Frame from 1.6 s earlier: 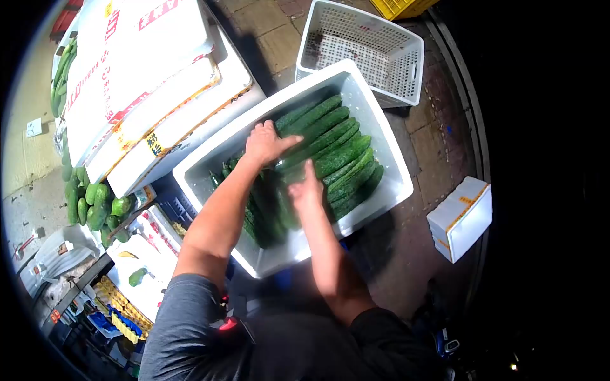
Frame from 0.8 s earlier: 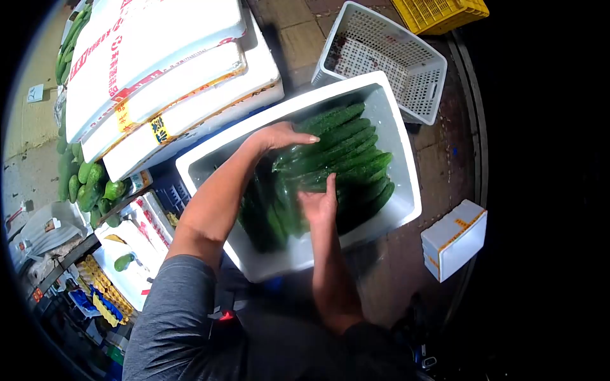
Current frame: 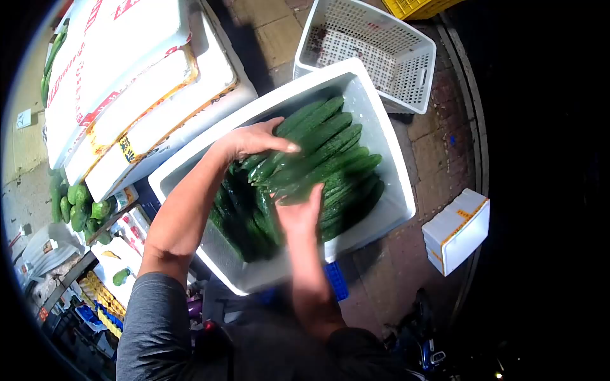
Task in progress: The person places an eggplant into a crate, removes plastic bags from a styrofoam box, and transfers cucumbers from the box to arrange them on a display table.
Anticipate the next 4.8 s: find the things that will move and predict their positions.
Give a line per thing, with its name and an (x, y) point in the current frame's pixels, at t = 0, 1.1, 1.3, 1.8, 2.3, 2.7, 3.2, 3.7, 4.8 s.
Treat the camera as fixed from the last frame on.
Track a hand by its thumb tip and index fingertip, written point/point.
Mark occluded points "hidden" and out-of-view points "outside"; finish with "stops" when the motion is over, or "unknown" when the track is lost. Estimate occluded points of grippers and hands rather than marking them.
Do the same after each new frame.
bunch of dark green cucumbers: (313, 155) (308, 173) (309, 180) (121, 309) (89, 327) (105, 333) (116, 314) (106, 313) (85, 325)
left hand: (297, 150)/(284, 124) (301, 203)/(284, 159) (302, 224)/(280, 174) (222, 313)/(192, 246) (149, 319)/(137, 303) (141, 310)/(147, 305) (152, 293)/(160, 294) (142, 296)/(146, 302) (86, 246)/(83, 247)
right hand: (327, 185)/(303, 164) (314, 209)/(312, 200) (323, 214)/(318, 205) (290, 262)/(283, 242) (153, 287)/(155, 269) (136, 282)/(139, 273) (139, 276)/(141, 264) (129, 270)/(124, 253) (87, 232)/(79, 227)

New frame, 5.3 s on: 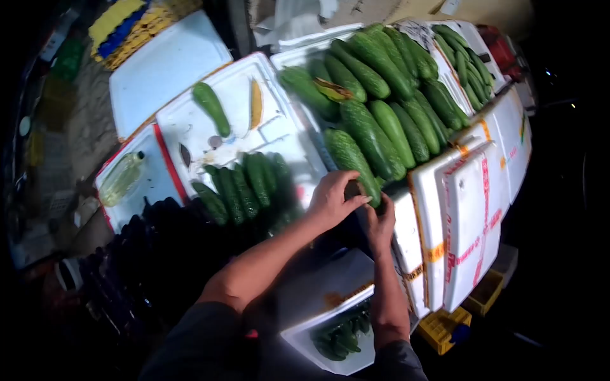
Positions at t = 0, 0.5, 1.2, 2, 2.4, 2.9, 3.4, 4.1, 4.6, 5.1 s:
large speckled green gourd: (353, 164) (351, 164) (418, 174) (347, 154) (347, 156) (349, 158) (349, 157) (353, 169) (359, 173) (362, 175)
small light green gourd: (212, 108) (209, 103) (218, 104) (279, 102) (289, 107) (287, 98) (303, 55) (301, 64) stops
left hand: (359, 195)/(351, 174) (229, 118)/(216, 123) (219, 116)/(225, 119) (268, 138)/(269, 128) (274, 140)/(274, 130) (286, 112)/(291, 114) (319, 77)/(314, 76) (357, 140)/(340, 132) (334, 103)/(331, 88) (327, 100)/(328, 94)
right hand: (368, 207)/(380, 197) (373, 195)/(384, 186) (441, 179)/(457, 157) (358, 159)/(369, 143) (367, 177)/(371, 167) (369, 185)/(375, 175) (368, 188)/(376, 175) (371, 197)/(380, 181) (374, 222)/(387, 208) (347, 270)/(357, 258)

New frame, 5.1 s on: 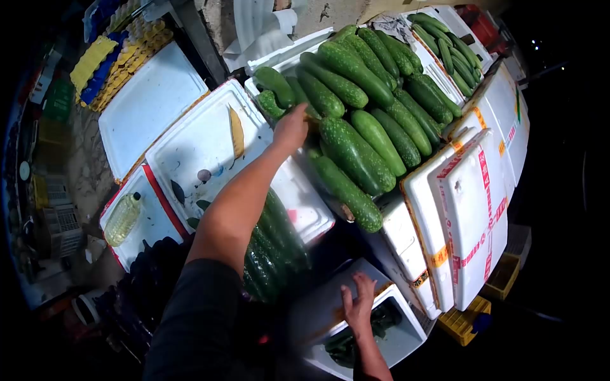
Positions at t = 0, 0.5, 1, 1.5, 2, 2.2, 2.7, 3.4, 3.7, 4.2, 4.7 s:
wilted yellow-green leaf: (309, 116) (263, 116) (234, 127) (391, 332) outside outside hidden hidden hidden hidden hidden
dry yellow leaf: (236, 132) (236, 115) (215, 114) (348, 280) outside hidden hidden hidden hidden hidden hidden
left hand: (304, 120)/(305, 113) (253, 125)/(248, 127) (224, 128)/(219, 124) (360, 313)/(360, 307) (353, 364)/(350, 357) (361, 363)/(358, 353) (367, 348)/(366, 337) (364, 354)/(362, 338) (365, 357)/(363, 337) (364, 358)/(360, 337) (365, 350)/(357, 337)
right hand: (345, 289)/(353, 277) (337, 296)/(343, 285) (334, 298)/(341, 288) (363, 331)/(366, 317) outside outside (346, 358)/(330, 354) (348, 353)/(339, 349) (350, 359)/(340, 350) (355, 362)/(349, 353) (362, 363)/(360, 355)

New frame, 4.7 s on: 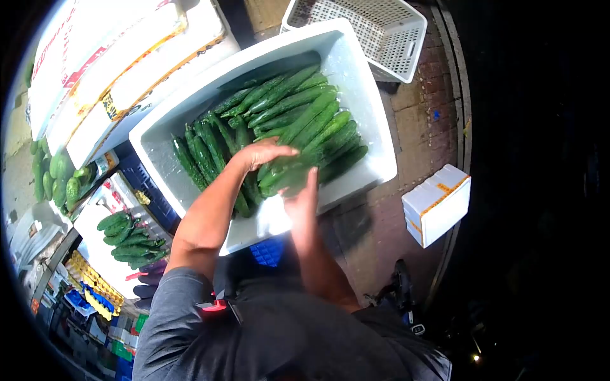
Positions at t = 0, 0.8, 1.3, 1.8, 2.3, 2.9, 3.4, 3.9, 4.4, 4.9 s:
bunch of dark green cucumbers: (310, 145) (310, 144) (288, 164) (134, 225) (97, 269) (102, 223) (105, 216) stops
left hand: (294, 152)/(284, 144) (290, 188)/(278, 159) (270, 236)/(253, 199) (182, 306)/(147, 263) (112, 298)/(109, 288) (106, 235)/(110, 233) (117, 239)/(119, 236) (110, 254)/(113, 251) (100, 218)/(90, 222) (90, 232)/(86, 231)
right hand: (315, 168)/(299, 164) (310, 189)/(299, 183) (312, 220)/(294, 209) (188, 293)/(192, 245) (109, 279)/(101, 259) (97, 206)/(94, 193) (99, 183)/(111, 179) (119, 178)/(127, 184) (111, 182)/(118, 191) (172, 231)/(174, 223)

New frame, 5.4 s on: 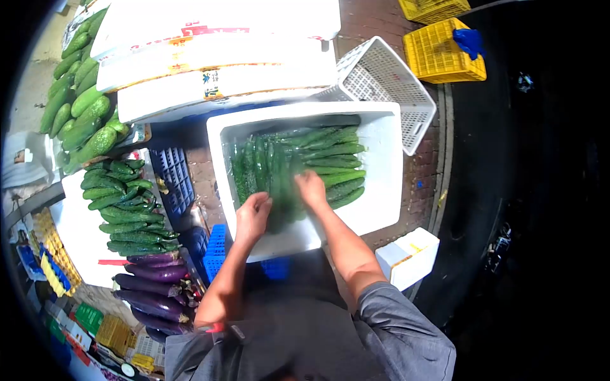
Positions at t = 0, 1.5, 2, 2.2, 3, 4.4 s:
bunch of dark green cucumbers: (281, 190) (281, 188) (274, 207) (177, 244) (128, 253) (113, 258)
left hand: (267, 201)/(262, 196) (280, 177)/(265, 167) (273, 200)/(246, 165) (176, 227)/(159, 197) (137, 255)/(134, 230) (102, 254)/(99, 251)
right hand: (298, 177)/(306, 176) (282, 173)/(283, 161) (296, 176)/(291, 163) (205, 203)/(198, 196) (145, 252)/(141, 251) (134, 264)/(126, 248)

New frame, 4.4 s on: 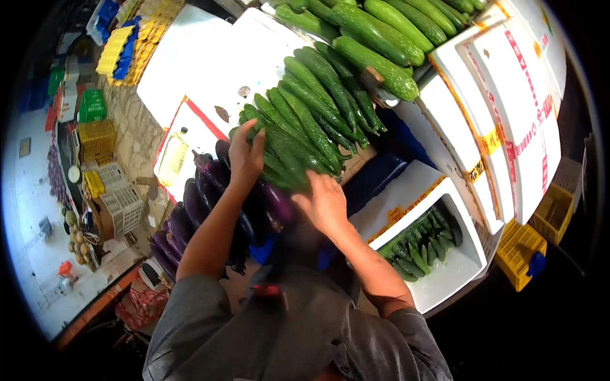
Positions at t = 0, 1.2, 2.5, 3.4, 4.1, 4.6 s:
bunch of dark green cucumbers: (283, 160) (283, 155) (306, 145) (302, 131) (286, 160) (293, 160)
left hand: (263, 136)/(257, 125) (250, 150)/(238, 141) (304, 122)/(296, 103) (294, 126)/(292, 103) (302, 125)/(297, 103) (313, 113)/(296, 93)
right hand: (303, 193)/(313, 174) (306, 200)/(321, 184) (336, 174)/(337, 158) (332, 161)/(337, 156) (331, 158)/(340, 156) (347, 153)/(355, 145)

